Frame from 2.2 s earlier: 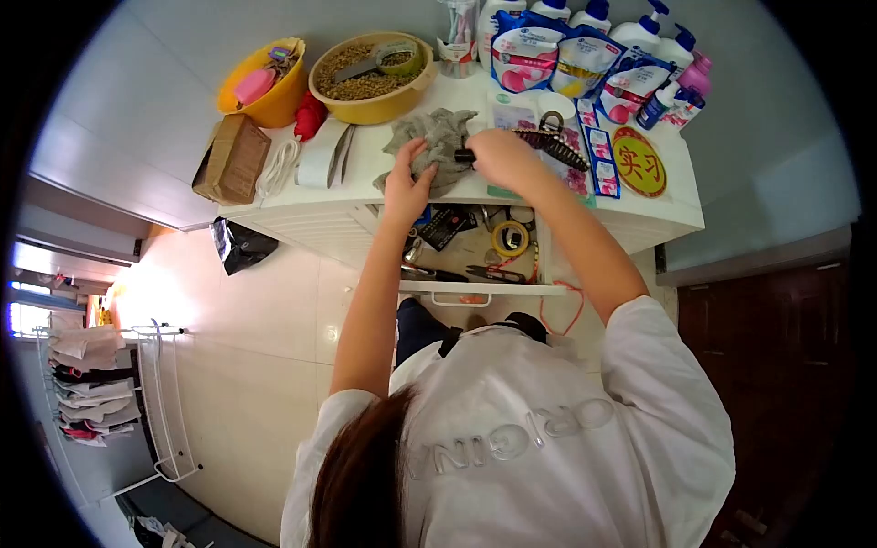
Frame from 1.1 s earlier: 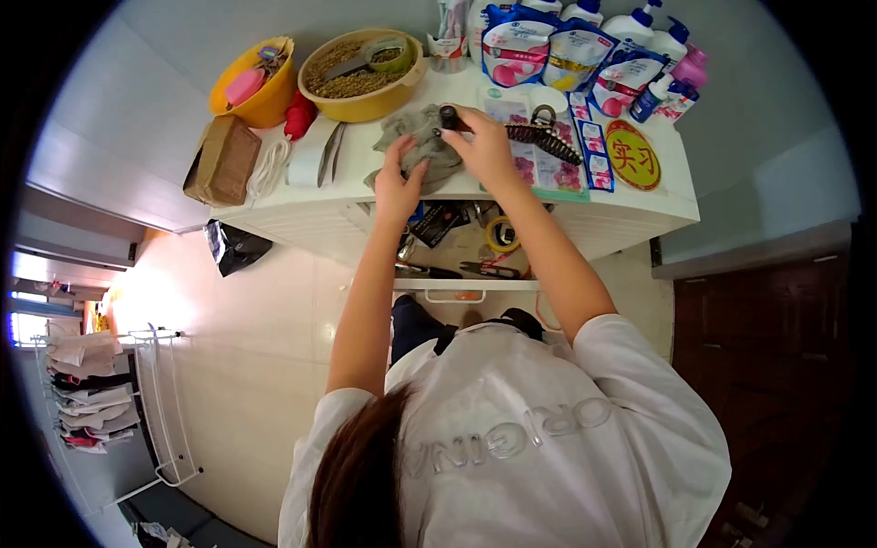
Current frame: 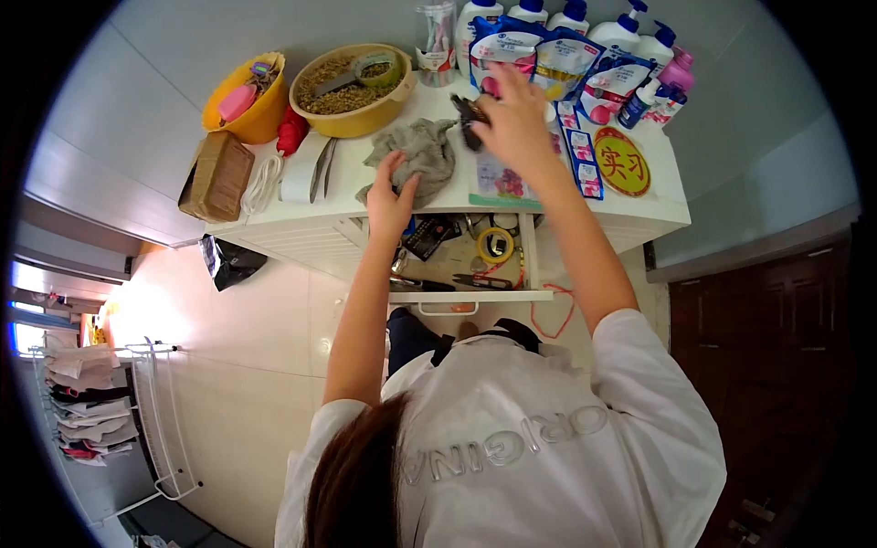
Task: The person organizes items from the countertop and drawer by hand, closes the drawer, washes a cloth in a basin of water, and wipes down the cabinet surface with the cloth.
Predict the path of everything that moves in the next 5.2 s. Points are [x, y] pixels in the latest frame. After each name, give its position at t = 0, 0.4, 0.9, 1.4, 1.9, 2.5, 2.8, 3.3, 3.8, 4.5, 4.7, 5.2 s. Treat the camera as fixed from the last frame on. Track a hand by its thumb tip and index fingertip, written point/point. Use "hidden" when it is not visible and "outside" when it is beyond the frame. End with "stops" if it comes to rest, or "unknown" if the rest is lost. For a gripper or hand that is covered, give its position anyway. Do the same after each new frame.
grey cloth: [419, 158] [409, 161] [401, 162] [396, 161] [409, 157] [408, 158] [406, 158] [409, 164] stops
dark hair claw with pearls: [470, 121] [441, 150] [417, 128] [418, 144] [441, 123] [447, 144] [434, 166] [510, 139] stops
black printed card: [428, 237] [428, 237] [428, 237] [428, 237] [428, 237] [428, 237] [428, 237] [428, 237] [428, 237] [422, 253] [413, 253] [397, 239]
left hand: [415, 176]/[395, 151] [414, 176]/[393, 152] [415, 174]/[395, 152] [415, 175]/[394, 152] [414, 176]/[393, 152] [413, 177]/[392, 153] [413, 177]/[392, 151] [360, 226]/[353, 203] [400, 288]/[395, 292] [400, 279]/[390, 269] [398, 258]/[392, 250] [375, 249]/[380, 246]
right hand: [476, 122]/[481, 103] [456, 146]/[440, 122] [419, 144]/[437, 115] [416, 128]/[437, 111] [457, 107]/[459, 103] [455, 134]/[471, 114] [439, 161]/[450, 132] [509, 138]/[533, 101] [448, 233]/[435, 202] [438, 267]/[425, 236] [427, 271]/[414, 233] [439, 252]/[427, 218]

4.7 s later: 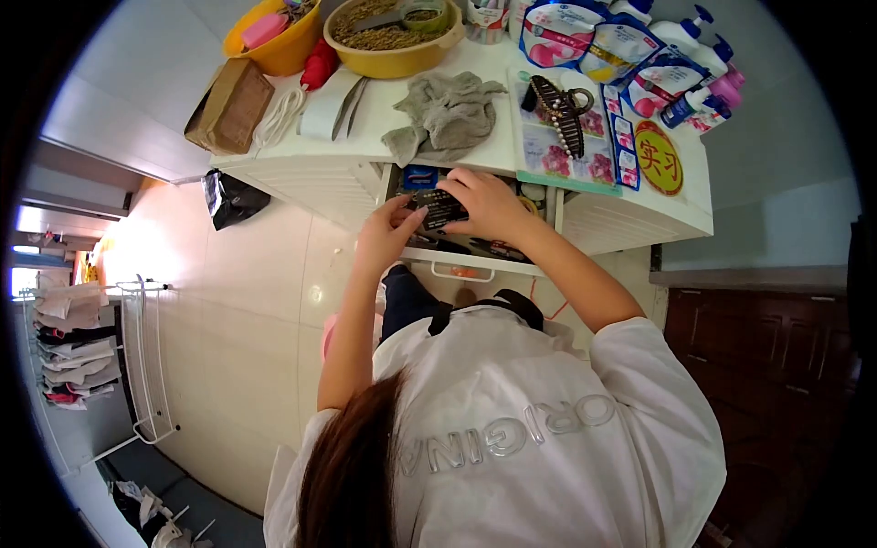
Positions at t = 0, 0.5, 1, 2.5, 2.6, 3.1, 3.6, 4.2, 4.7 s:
black printed card: [437, 208] [421, 191] [419, 193] [421, 198] [421, 197] [422, 197] [422, 196] [422, 190] [455, 188]
black printed card: hidden hidden hidden [465, 202] [466, 202] [476, 219] [480, 204] [495, 174] [470, 183]
left hand: [420, 211]/[414, 203] [396, 199]/[402, 196] [394, 199]/[396, 194] [395, 202]/[400, 197] [395, 201]/[401, 196] [395, 202]/[400, 197] [394, 204]/[401, 199] [389, 202]/[401, 197] [426, 194]/[438, 189]
right hand: [449, 230]/[442, 187] [463, 212]/[455, 175] [467, 248]/[460, 207] [475, 233]/[474, 179] [473, 230]/[473, 176] [477, 202]/[474, 191] [498, 199]/[496, 187] [530, 179]/[522, 168] [500, 188]/[493, 171]

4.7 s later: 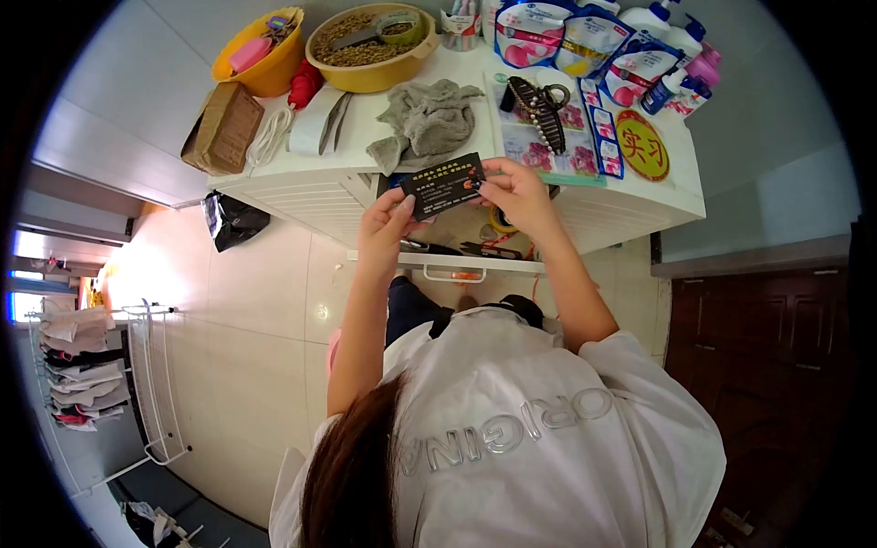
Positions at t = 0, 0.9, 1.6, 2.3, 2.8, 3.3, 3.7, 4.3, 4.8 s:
black printed card: [436, 190] [443, 205] [450, 180] [588, 142] stops
black printed card: [449, 184] [447, 205] [454, 179] [589, 142] stops
small pink patterned case: hidden hidden hidden hidden hidden [438, 208] [495, 142] [499, 114] [499, 114]
translucent brown hair claw: hidden hidden hidden [495, 189] [495, 189] [495, 189] [495, 189] [482, 196] [471, 203]
left hand: [408, 198]/[420, 193] [432, 195]/[452, 192] [430, 183]/[442, 176] [430, 230]/[432, 227] [433, 244]/[428, 248] [425, 237]/[428, 228] [418, 219]/[420, 208] [440, 241]/[426, 249] [437, 245]/[424, 249]
right hand: [480, 186]/[472, 170] [463, 199]/[453, 185] [488, 185]/[484, 169] [599, 160]/[601, 164] [451, 206]/[439, 177] [447, 212]/[441, 197] [491, 154]/[499, 130] [474, 222]/[470, 197] [494, 218]/[494, 213]

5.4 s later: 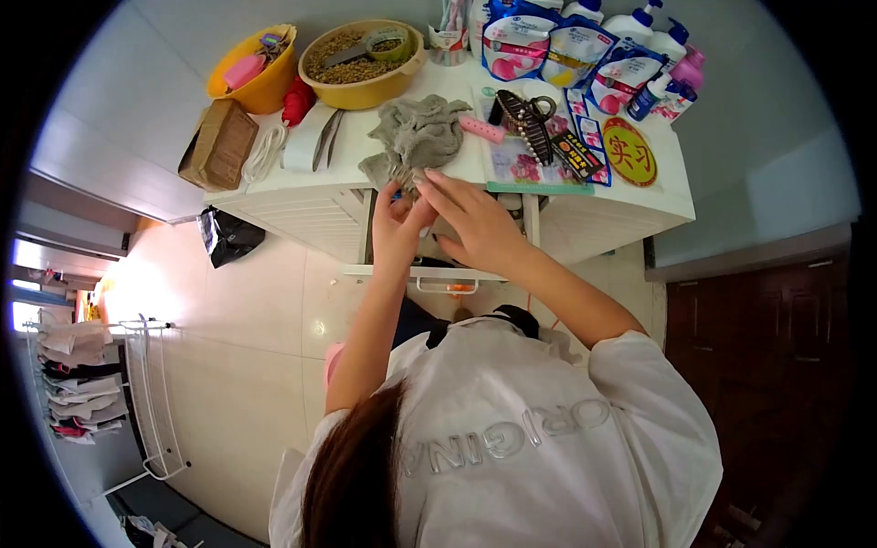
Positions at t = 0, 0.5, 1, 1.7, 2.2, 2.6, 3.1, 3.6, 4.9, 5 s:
translucent brown hair claw: [411, 181] [413, 124] [408, 128] [406, 140] [443, 133] [437, 116] [492, 94] [518, 105] stops
left hand: [423, 197]/[402, 180] [413, 158]/[399, 134] [413, 157]/[400, 138] [398, 140]/[389, 129] [375, 170]/[375, 157] [363, 207]/[357, 190] [400, 234]/[398, 232] [402, 226]/[400, 223] [411, 209]/[419, 218] [410, 212]/[419, 218]
right hand: [440, 228]/[422, 188] [422, 129]/[423, 108] [425, 136]/[422, 114] [419, 136]/[435, 105] [448, 142]/[448, 120] [432, 125]/[444, 97] [485, 96]/[508, 62] [506, 113]/[525, 76] [445, 217]/[436, 228] [448, 212]/[438, 225]

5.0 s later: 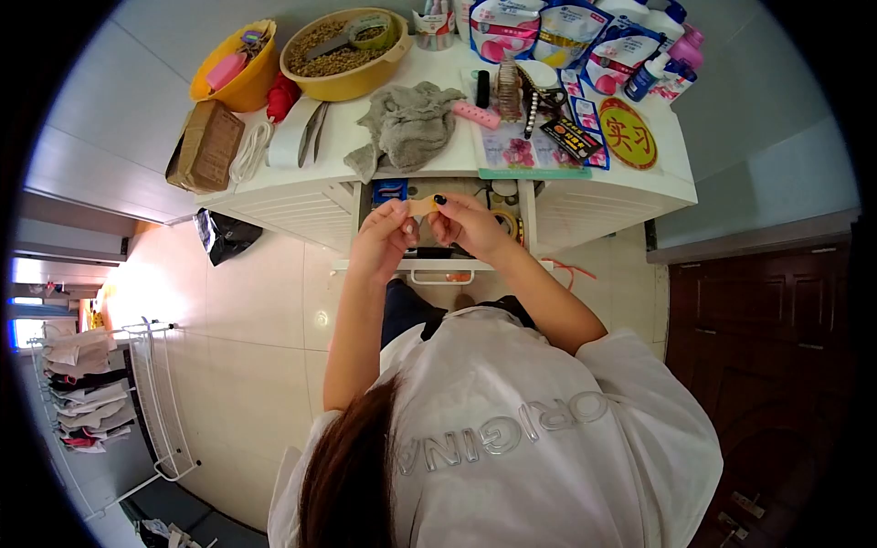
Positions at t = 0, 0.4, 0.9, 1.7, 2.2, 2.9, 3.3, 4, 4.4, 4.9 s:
small flat yellow clip: [422, 207] [509, 125] [501, 134] stops
yellow tape roll: [503, 225] [503, 225] [503, 225] [503, 225] [491, 229] [449, 207] [450, 115] [437, 96] [447, 97] [447, 97]
black and silver pen: [413, 250] [413, 250] [413, 250] [413, 250] [413, 250] [413, 250] [413, 250] [413, 250] [405, 251] [419, 229]
left hand: [397, 205]/[408, 211] [398, 219]/[395, 213] [412, 234]/[408, 228] [416, 237]/[413, 222] [422, 231]/[417, 208] [434, 213]/[446, 206] [381, 187]/[354, 160] [372, 204]/[359, 181] [365, 200]/[371, 192] [408, 224]/[409, 215]
right hand: [438, 202]/[428, 217] [504, 130]/[502, 143] [516, 149]/[528, 148] [498, 196]/[504, 182] [499, 250]/[480, 213] [456, 237]/[448, 178] [443, 141]/[469, 84] [456, 140]/[465, 106] [421, 257]/[426, 241] [426, 245]/[421, 238]

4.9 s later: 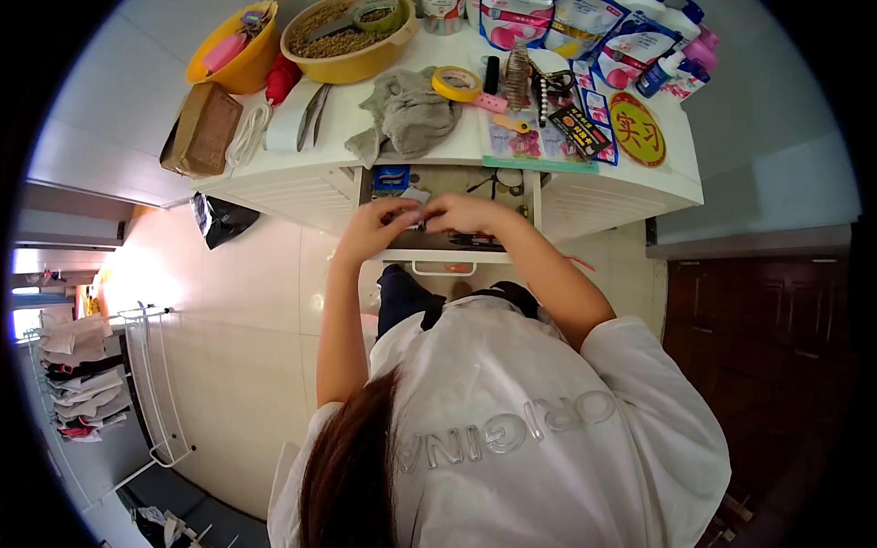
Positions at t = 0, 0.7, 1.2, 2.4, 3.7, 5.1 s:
grey cloth: [407, 114] [407, 114] [418, 109] [395, 84] [380, 154] [410, 202]
small pink patterned case: [491, 103] [491, 103] [491, 103] [491, 103] [456, 126] [455, 125]
black and silver pen: [422, 219] [435, 197] [514, 88] [474, 89] [479, 83] [479, 83]
left hand: [410, 213]/[411, 203] [422, 216]/[419, 200] [419, 126]/[402, 84] [407, 99]/[379, 82] [384, 186]/[355, 155] [395, 185]/[399, 168]
right hand: [427, 234]/[422, 227] [480, 215]/[469, 194] [536, 111]/[536, 92] [467, 127]/[476, 85] [456, 135]/[450, 111] [421, 220]/[428, 172]

